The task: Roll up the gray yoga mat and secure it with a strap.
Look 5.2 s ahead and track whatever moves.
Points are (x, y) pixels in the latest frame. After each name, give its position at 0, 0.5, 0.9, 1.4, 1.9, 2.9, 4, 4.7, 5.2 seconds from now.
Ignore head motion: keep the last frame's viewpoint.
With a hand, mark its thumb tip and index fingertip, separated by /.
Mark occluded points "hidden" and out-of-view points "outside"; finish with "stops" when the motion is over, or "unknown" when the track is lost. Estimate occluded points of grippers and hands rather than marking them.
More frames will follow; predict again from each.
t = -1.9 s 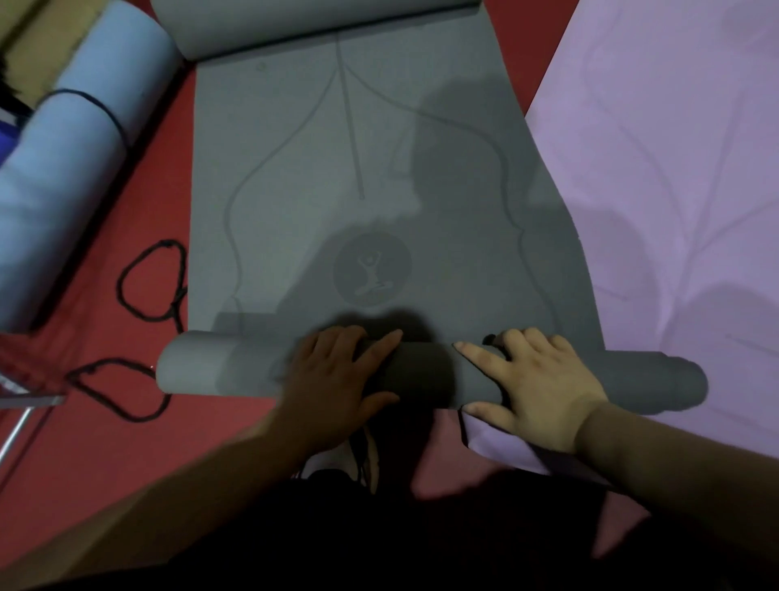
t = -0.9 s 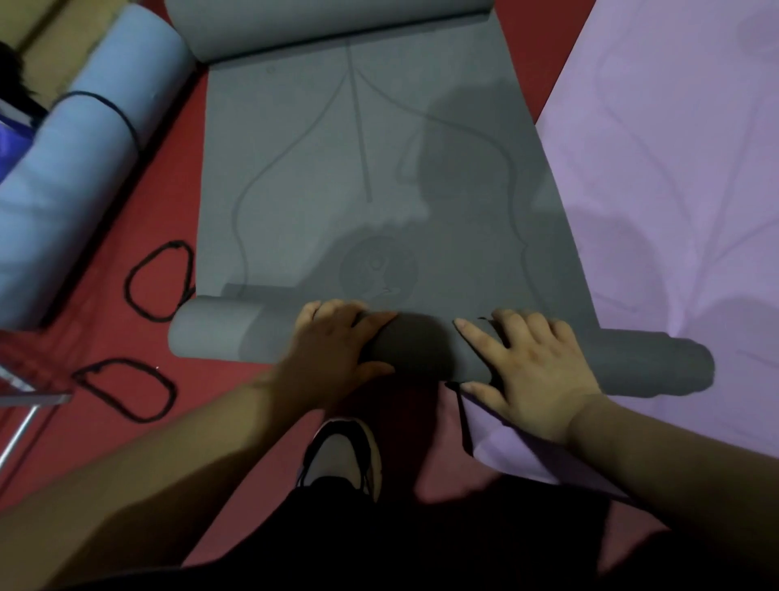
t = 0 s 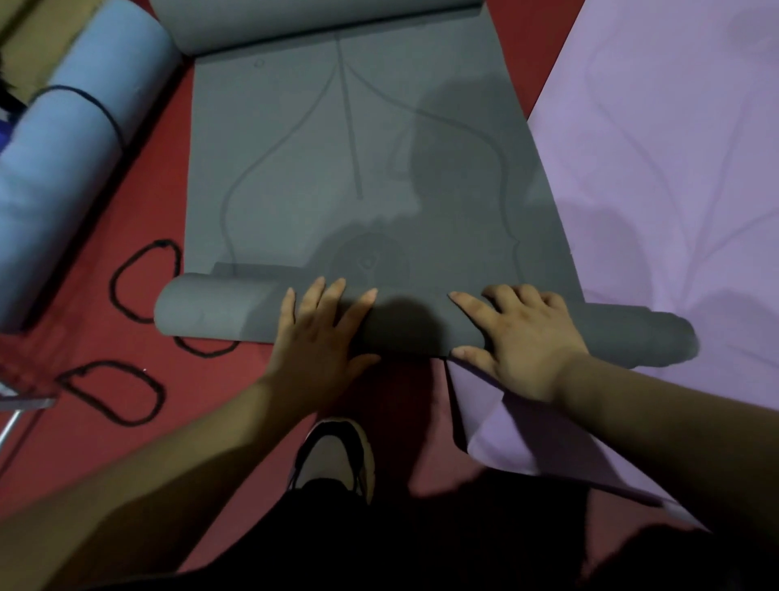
gray yoga mat: (383, 213) (379, 209) (379, 203) (380, 226) (363, 296) (359, 286) (364, 272) (364, 265) (363, 253)
left hand: (377, 354)/(366, 293) (380, 349)/(369, 273) (381, 333)/(373, 260) (388, 386)/(382, 314) (410, 491)/(404, 401) (401, 477)/(401, 389) (402, 451)/(397, 370) (405, 428)/(394, 358) (403, 408)/(393, 342)
right hand: (456, 345)/(460, 291) (454, 349)/(460, 289) (454, 329)/(457, 268) (477, 387)/(468, 306) (519, 497)/(486, 411) (477, 491)/(473, 407) (478, 454)/(466, 368) (480, 437)/(468, 358) (480, 424)/(470, 347)

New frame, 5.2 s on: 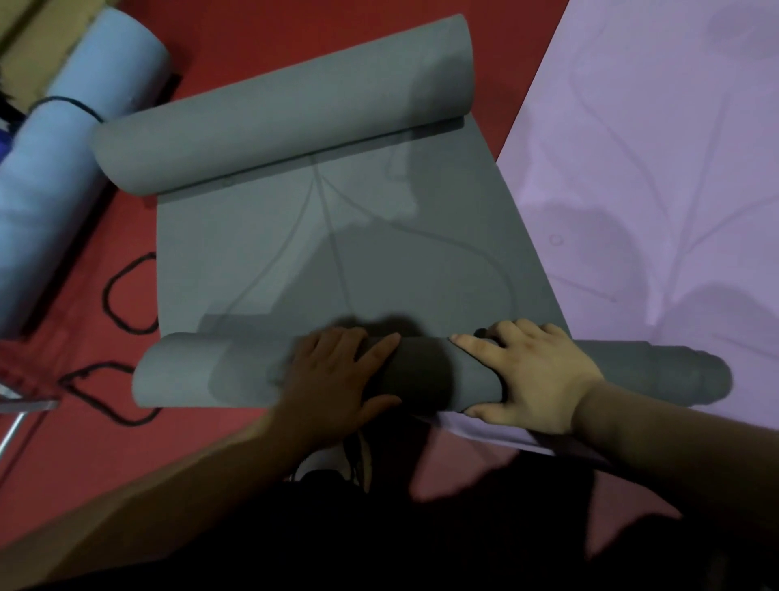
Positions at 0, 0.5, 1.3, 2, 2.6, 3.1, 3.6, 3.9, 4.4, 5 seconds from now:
gray yoga mat: (357, 250) (353, 248) (354, 237) (354, 231) (354, 223) (354, 217) (355, 214) (355, 207) (357, 203) (354, 231)
left hand: (398, 398)/(388, 335) (401, 375)/(392, 315) (397, 372)/(387, 312) (388, 356)/(372, 297) (380, 342)/(361, 280) (378, 322)/(361, 260) (372, 324)/(358, 249) (378, 304)/(364, 235) (375, 300)/(367, 225) (375, 325)/(379, 260)
right hand: (473, 411)/(462, 338) (468, 396)/(466, 325) (466, 376)/(463, 307) (461, 348)/(462, 292) (460, 332)/(466, 279) (456, 323)/(462, 270) (453, 322)/(459, 265) (451, 305)/(456, 242) (452, 284)/(453, 229) (467, 324)/(449, 256)

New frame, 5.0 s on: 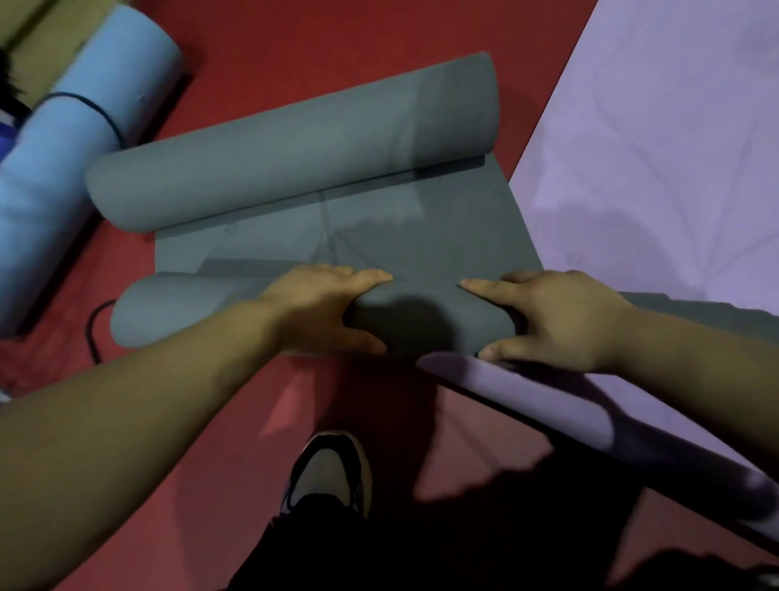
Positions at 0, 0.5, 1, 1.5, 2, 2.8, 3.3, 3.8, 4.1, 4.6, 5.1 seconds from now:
gray yoga mat: (363, 244) (369, 349) (381, 331) (385, 332) (398, 322) (399, 309) (399, 305) (395, 294) (396, 295) (395, 301) (397, 357)
left hand: (381, 345)/(387, 274) (399, 464)/(406, 379) (405, 429)/(405, 355) (411, 423)/(393, 355) (411, 386)/(393, 316) (395, 335)/(369, 272) (393, 329)/(372, 279) (385, 368)/(372, 290) (383, 372)/(380, 292) (380, 381)/(378, 300) (405, 397)/(387, 331)
right hand: (481, 349)/(462, 273) (512, 481)/(478, 388) (487, 452)/(477, 366) (488, 430)/(474, 351) (480, 425)/(471, 342) (479, 386)/(468, 329) (473, 403)/(464, 324) (475, 371)/(464, 303) (461, 393)/(454, 304) (467, 382)/(456, 303) (457, 441)/(464, 362)

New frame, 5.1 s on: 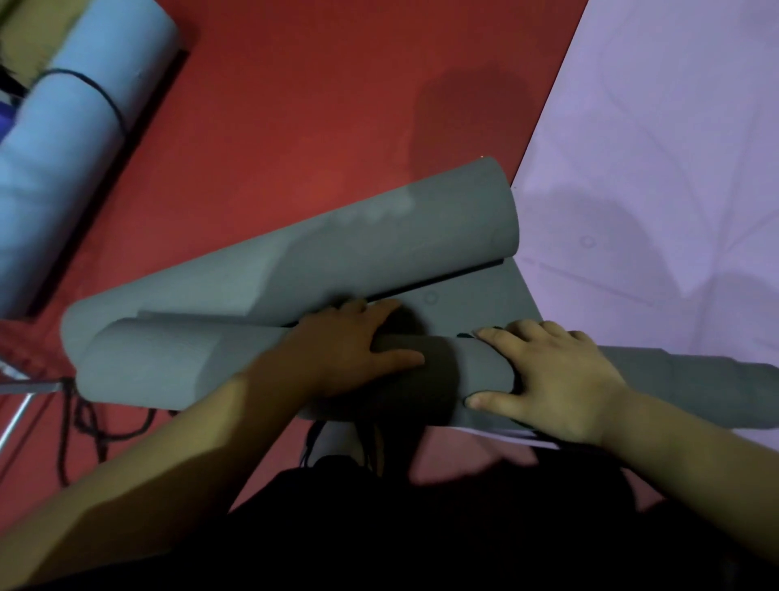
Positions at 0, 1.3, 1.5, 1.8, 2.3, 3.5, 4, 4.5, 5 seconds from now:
gray yoga mat: (408, 323) (406, 305) (405, 301) (403, 295) (406, 298) (409, 323) (401, 322) (399, 313) (402, 302)
left hand: (418, 358)/(397, 300) (397, 312)/(363, 247) (396, 311)/(363, 247) (404, 314)/(371, 254) (415, 342)/(396, 287) (407, 333)/(373, 281) (378, 301)/(340, 243) (374, 303)/(341, 246) (398, 362)/(382, 290)
right hand: (469, 397)/(472, 327) (465, 357)/(470, 307) (462, 341)/(469, 297) (463, 316)/(467, 281) (458, 384)/(457, 301) (460, 405)/(465, 327) (458, 378)/(463, 315) (448, 336)/(454, 296) (447, 309)/(459, 269)

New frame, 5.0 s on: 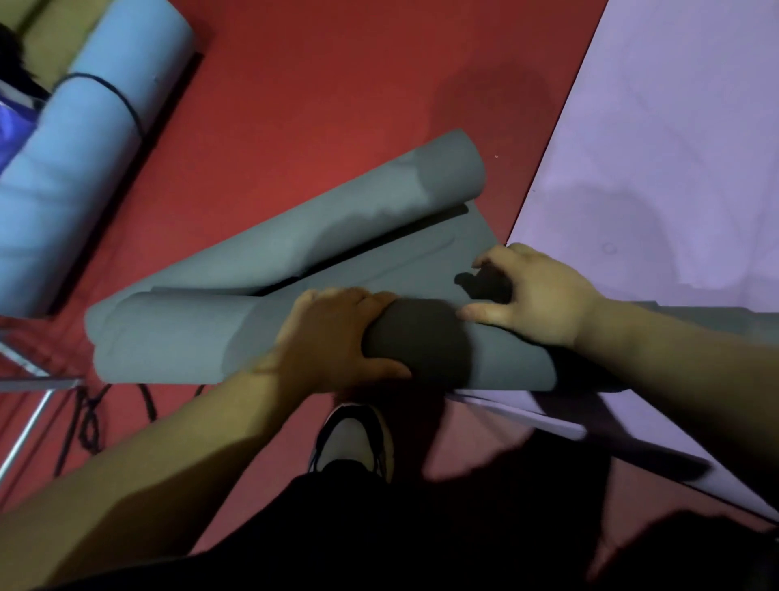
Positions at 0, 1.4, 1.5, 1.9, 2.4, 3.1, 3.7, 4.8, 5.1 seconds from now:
gray yoga mat: (414, 307) (416, 349) (413, 344) (407, 341) (399, 334) (394, 316) (397, 303) (414, 267) (412, 254)
left hand: (410, 368)/(394, 294) (406, 315)/(368, 283) (404, 306)/(362, 265) (381, 293)/(341, 238) (353, 255)/(306, 218) (340, 256)/(326, 214) (349, 304)/(332, 262) (381, 299)/(366, 216) (380, 305)/(371, 212)
right hand: (460, 315)/(473, 273) (473, 433)/(464, 336) (470, 423)/(461, 329) (466, 423)/(460, 332) (467, 402)/(458, 323) (464, 351)/(463, 287) (442, 372)/(449, 279) (456, 332)/(462, 230) (459, 296)/(469, 194)

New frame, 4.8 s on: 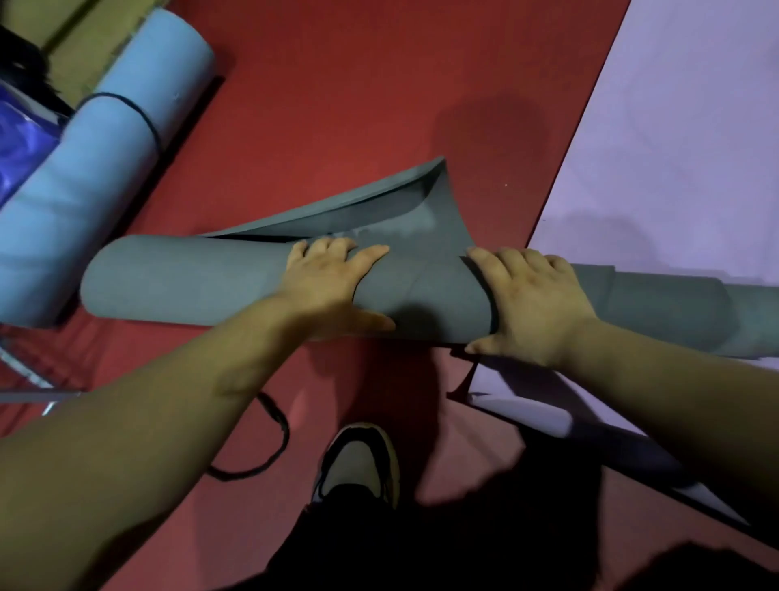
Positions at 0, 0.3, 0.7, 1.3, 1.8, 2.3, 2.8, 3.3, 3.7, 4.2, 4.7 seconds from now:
gray yoga mat: (426, 290) (424, 277) (425, 381) (429, 358) (414, 341) (393, 318) (383, 325) (376, 307) outside hidden hidden
left hand: (394, 321)/(380, 238) (391, 326)/(384, 235) (394, 422)/(400, 329) (403, 355)/(390, 304) (382, 325)/(349, 290) (359, 297)/(349, 264) (359, 322)/(330, 272) (340, 296)/(213, 251) outside unknown
right hand: (467, 356)/(474, 256) (471, 320)/(482, 220) (492, 433)/(487, 309) (496, 369)/(498, 298) (469, 396)/(436, 260) (415, 318)/(430, 239) (403, 358)/(397, 252) (373, 227)/(383, 205) outside unknown

